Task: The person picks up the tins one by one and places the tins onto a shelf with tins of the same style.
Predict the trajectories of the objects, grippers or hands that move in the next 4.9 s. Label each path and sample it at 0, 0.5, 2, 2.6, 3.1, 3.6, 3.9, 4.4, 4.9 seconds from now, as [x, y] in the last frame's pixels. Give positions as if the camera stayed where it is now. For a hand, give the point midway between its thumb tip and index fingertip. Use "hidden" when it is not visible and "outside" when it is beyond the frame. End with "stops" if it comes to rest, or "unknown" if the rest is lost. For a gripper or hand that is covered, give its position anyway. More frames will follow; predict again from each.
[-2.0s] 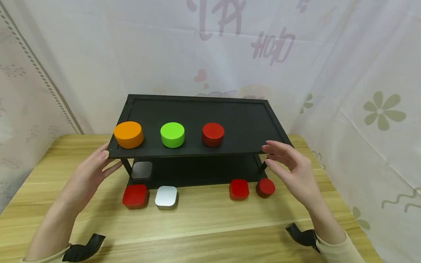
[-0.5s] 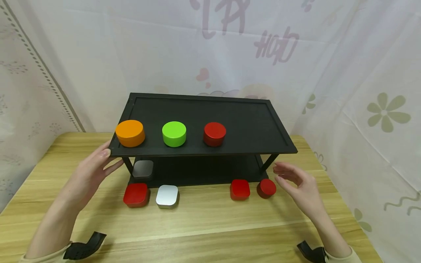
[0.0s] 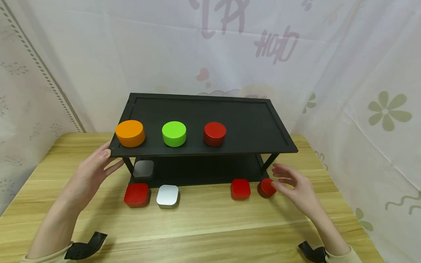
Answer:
round red tin: [266, 188] [266, 188] [267, 188] [267, 187] [269, 186] [270, 184] [270, 183] [271, 182] [273, 180]
right hand: [270, 176] [266, 178] [261, 187] [261, 188] [263, 186] [263, 184] [264, 183] [265, 181] [268, 180]

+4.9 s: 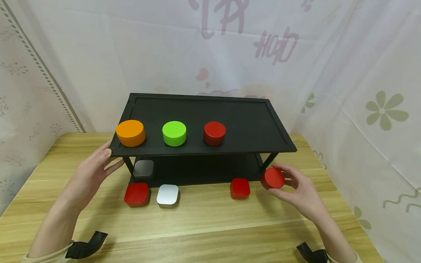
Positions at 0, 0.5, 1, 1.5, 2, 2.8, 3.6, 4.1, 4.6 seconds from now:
round red tin: [272, 179] [274, 173] [275, 166] [274, 157] [270, 149] [261, 137] [258, 134] stops
right hand: [267, 179] [270, 174] [270, 166] [269, 157] [266, 149] [256, 136] [253, 131] stops

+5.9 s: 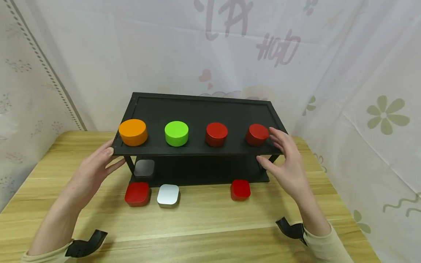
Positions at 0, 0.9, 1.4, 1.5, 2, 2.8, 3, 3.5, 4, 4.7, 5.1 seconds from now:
right hand: [259, 145] [247, 169] [229, 177] [225, 178] [206, 184] [177, 188] [173, 187] [169, 188] [163, 192] [161, 197] [162, 197]

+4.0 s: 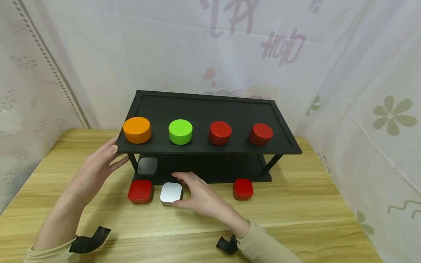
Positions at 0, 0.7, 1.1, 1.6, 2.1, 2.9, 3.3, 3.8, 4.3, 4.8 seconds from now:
square silver tin: [171, 194] [171, 194] [171, 194] [171, 193] [173, 188] [179, 176] [180, 172] [180, 169] stops
right hand: [166, 191] [163, 195] [165, 195] [165, 195] [167, 189] [173, 176] [174, 172] [175, 169] stops

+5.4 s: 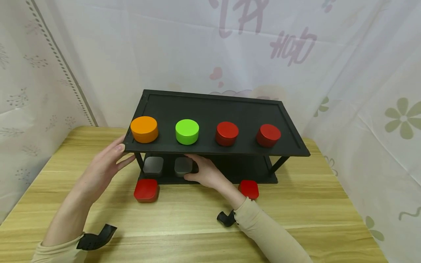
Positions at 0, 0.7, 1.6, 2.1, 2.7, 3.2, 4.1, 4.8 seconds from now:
right hand: [179, 166] [183, 167] [199, 170] [212, 172] [228, 174] [239, 177] [243, 185] [243, 190]

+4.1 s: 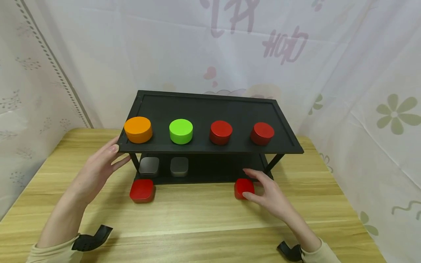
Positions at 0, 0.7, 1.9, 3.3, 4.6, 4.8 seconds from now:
square red tin: [244, 189] [244, 189] [245, 189] [239, 183] [226, 175] [225, 173]
right hand: [238, 183] [239, 188] [240, 190] [234, 184] [221, 175] [219, 173]

